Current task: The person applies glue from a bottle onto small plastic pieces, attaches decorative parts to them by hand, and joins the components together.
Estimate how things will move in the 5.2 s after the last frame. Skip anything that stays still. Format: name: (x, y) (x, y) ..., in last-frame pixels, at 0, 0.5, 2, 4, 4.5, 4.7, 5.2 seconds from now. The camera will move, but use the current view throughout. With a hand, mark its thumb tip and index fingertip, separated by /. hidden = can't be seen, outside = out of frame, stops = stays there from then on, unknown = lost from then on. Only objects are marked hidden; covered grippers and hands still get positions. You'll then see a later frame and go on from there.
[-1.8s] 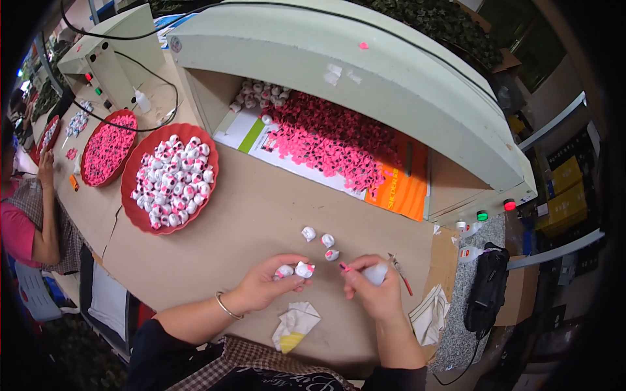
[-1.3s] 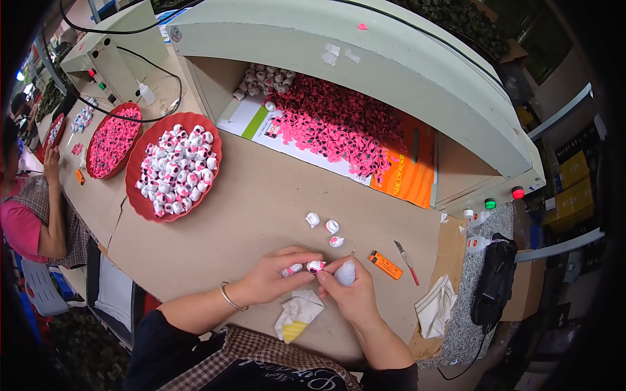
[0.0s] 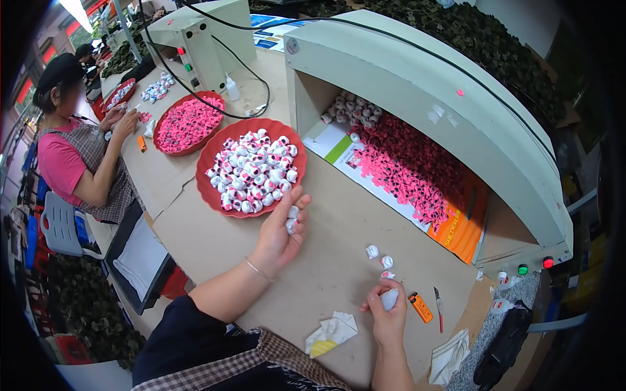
small translucent glue bottle: (389, 298) (398, 298) (395, 309) (393, 310) (390, 309) (392, 310) (413, 297)
white cat figurine with pink bow: (293, 212) (359, 284) (358, 274) stops
white cat figurine with pink bow: (291, 226) (341, 282) (336, 278) (336, 281) (337, 282) (335, 280) hidden
left hand: (291, 204)/(303, 193) (356, 285)/(368, 273) (353, 282)/(362, 264) (355, 285)/(365, 269) (355, 288)/(367, 269) (353, 287)/(364, 268) (350, 279)/(363, 263)
right hand: (370, 296)/(380, 279) (389, 300)/(407, 276) (393, 311)/(401, 302) (390, 312)/(398, 303) (386, 311)/(397, 303) (387, 311)/(396, 303) (404, 299)/(415, 292)

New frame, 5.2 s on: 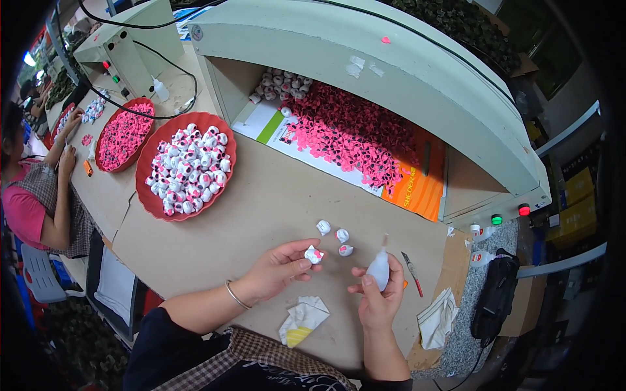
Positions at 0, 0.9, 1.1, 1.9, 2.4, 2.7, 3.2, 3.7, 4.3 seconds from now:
small translucent glue bottle: (379, 270) (393, 190) (412, 202) (355, 306) (340, 312) (332, 311) (348, 285) (347, 283) (363, 275)
white cat figurine with pink bow: (314, 254) (312, 252) (311, 250) (324, 273) (324, 276) (323, 274) (321, 274) (322, 273) (229, 182)
white cat figurine with pink bow: hidden hidden hidden (297, 276) (297, 277) (295, 274) (294, 273) (295, 272) (233, 229)
small pink and black plastic part: hidden hidden (399, 195) (337, 276) (329, 278) (327, 277) (325, 278) (326, 276) hidden
left hand: (306, 263)/(316, 243) (306, 261)/(315, 242) (305, 260)/(314, 242) (318, 282)/(327, 264) (317, 286)/(328, 267) (315, 283)/(328, 266) (315, 282)/(327, 266) (314, 279)/(326, 265) (241, 206)/(256, 187)
right hand: (369, 273)/(380, 264) (391, 193)/(400, 189) (400, 202)/(406, 198) (344, 281)/(350, 275) (331, 295)/(332, 284) (330, 296)/(329, 283) (323, 285)/(327, 272) (324, 282)/(328, 272) (339, 273)/(346, 255)

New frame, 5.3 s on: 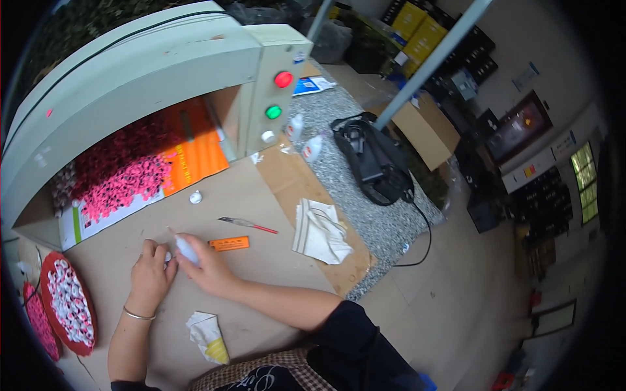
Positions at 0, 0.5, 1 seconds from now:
small translucent glue bottle: (187, 250) (232, 195) (229, 185)
white cat figurine with pink bow: (129, 280) (122, 289) (143, 301)
white cat figurine with pink bow: (167, 257) (119, 299) (139, 309)
left hand: (173, 261)/(165, 251) (108, 278)/(115, 275) (131, 288)/(136, 283)
right hand: (182, 255)/(181, 234) (219, 206)/(224, 190) (222, 198)/(224, 181)

